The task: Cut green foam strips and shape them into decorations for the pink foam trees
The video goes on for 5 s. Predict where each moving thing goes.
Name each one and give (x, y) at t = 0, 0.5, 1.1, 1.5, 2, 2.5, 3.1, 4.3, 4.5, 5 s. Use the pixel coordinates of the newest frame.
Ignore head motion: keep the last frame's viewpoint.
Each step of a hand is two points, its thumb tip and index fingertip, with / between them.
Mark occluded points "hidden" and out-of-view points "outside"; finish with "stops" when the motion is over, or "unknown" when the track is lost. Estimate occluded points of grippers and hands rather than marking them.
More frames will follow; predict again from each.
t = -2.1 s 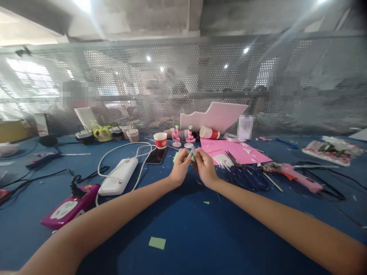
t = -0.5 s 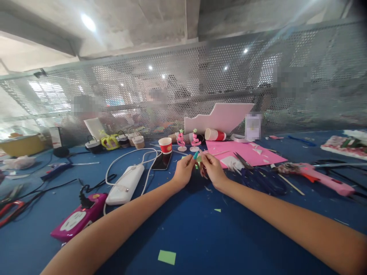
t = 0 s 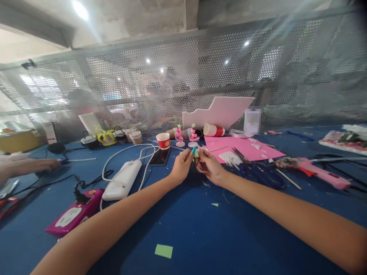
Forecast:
left hand: (194, 153)/(193, 161) (194, 152)/(192, 160) (194, 153)/(193, 160) (192, 153)/(191, 161) (193, 152)/(191, 162) (192, 153)/(192, 162) (193, 152)/(190, 161) (194, 154)/(192, 161) (193, 152)/(191, 162) (181, 149)/(188, 154)

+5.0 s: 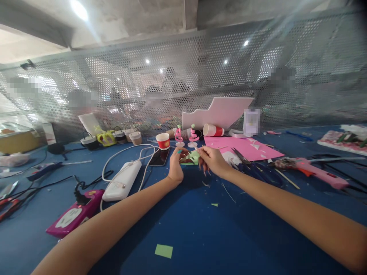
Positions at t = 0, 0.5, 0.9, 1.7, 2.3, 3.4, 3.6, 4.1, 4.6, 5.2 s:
left hand: (181, 149)/(188, 154) (193, 153)/(191, 163) (192, 154)/(189, 163) (193, 152)/(192, 161) (192, 153)/(193, 159) (191, 153)/(189, 160) (189, 153)/(188, 159) (188, 153)/(187, 159) (193, 153)/(192, 161) (193, 154)/(191, 163)
right hand: (196, 150)/(199, 159) (196, 148)/(197, 158) (196, 152)/(198, 160) (195, 153)/(198, 161) (193, 153)/(195, 160) (195, 152)/(196, 162) (195, 152)/(195, 162) (195, 152)/(196, 163) (190, 155)/(193, 166) (193, 155)/(196, 164)

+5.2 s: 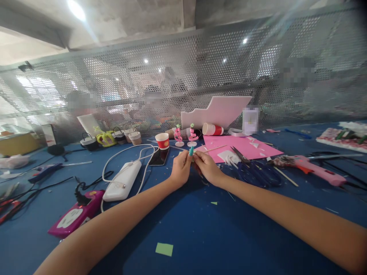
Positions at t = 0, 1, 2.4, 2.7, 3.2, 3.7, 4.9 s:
left hand: (193, 153)/(190, 162) (192, 152)/(190, 160) (189, 153)/(187, 161) (190, 153)/(187, 161) (197, 158)/(193, 145) (200, 161)/(202, 159) (204, 167)/(199, 151)
right hand: (192, 154)/(195, 163) (192, 153)/(195, 162) (192, 152)/(198, 165) (194, 151)/(197, 163) (190, 153)/(199, 162) (193, 157)/(200, 169) (195, 158)/(202, 163)

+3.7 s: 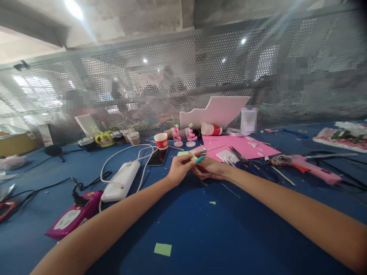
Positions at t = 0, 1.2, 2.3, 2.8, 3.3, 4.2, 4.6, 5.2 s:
small light green foam strip: (194, 157) (196, 160) (190, 157) (191, 155) (191, 156) (194, 161) (198, 165) (203, 170)
left hand: (199, 161)/(201, 159) (202, 168)/(198, 151) (189, 152)/(188, 163) (188, 152)/(186, 163) (188, 152)/(188, 161) (190, 156)/(188, 166) (196, 161)/(191, 170) (200, 167)/(194, 174)
right hand: (191, 158)/(198, 169) (194, 158)/(200, 163) (189, 154)/(195, 162) (196, 149)/(194, 160) (192, 155)/(193, 162) (195, 166)/(195, 168) (199, 174)/(200, 175) (204, 179)/(208, 180)

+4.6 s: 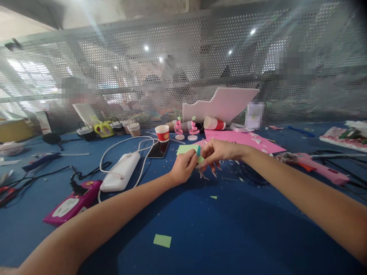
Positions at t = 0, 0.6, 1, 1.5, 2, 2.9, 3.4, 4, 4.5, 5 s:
small light green foam strip: (200, 159) (205, 164) (202, 161) (200, 158) (202, 160) (196, 154) (194, 150) (191, 147) (192, 149) (193, 149)
left hand: (198, 154)/(192, 164) (202, 160)/(195, 168) (200, 158)/(193, 167) (198, 154)/(192, 164) (200, 156)/(193, 166) (196, 149)/(192, 160) (192, 147)/(189, 158) (189, 147)/(188, 156) (190, 147)/(188, 157) (193, 149)/(190, 158)
right hand: (201, 167)/(202, 168) (207, 173)/(209, 174) (203, 168)/(204, 171) (201, 166)/(204, 167) (203, 169)/(205, 172) (196, 154)/(200, 159) (198, 139)/(198, 154) (189, 146)/(194, 154) (194, 144)/(195, 153) (194, 147)/(198, 156)

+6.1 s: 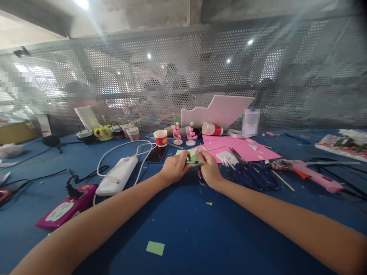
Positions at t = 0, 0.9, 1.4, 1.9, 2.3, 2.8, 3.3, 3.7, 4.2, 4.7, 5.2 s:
left hand: (194, 163)/(190, 160) (190, 163)/(189, 166) (188, 160)/(188, 162) (189, 161)/(188, 162) (189, 160)/(188, 162) (188, 160)/(188, 162) (190, 160)/(188, 162) (186, 156)/(187, 160) (189, 154)/(187, 163) (189, 154)/(187, 163) (191, 156)/(188, 164)

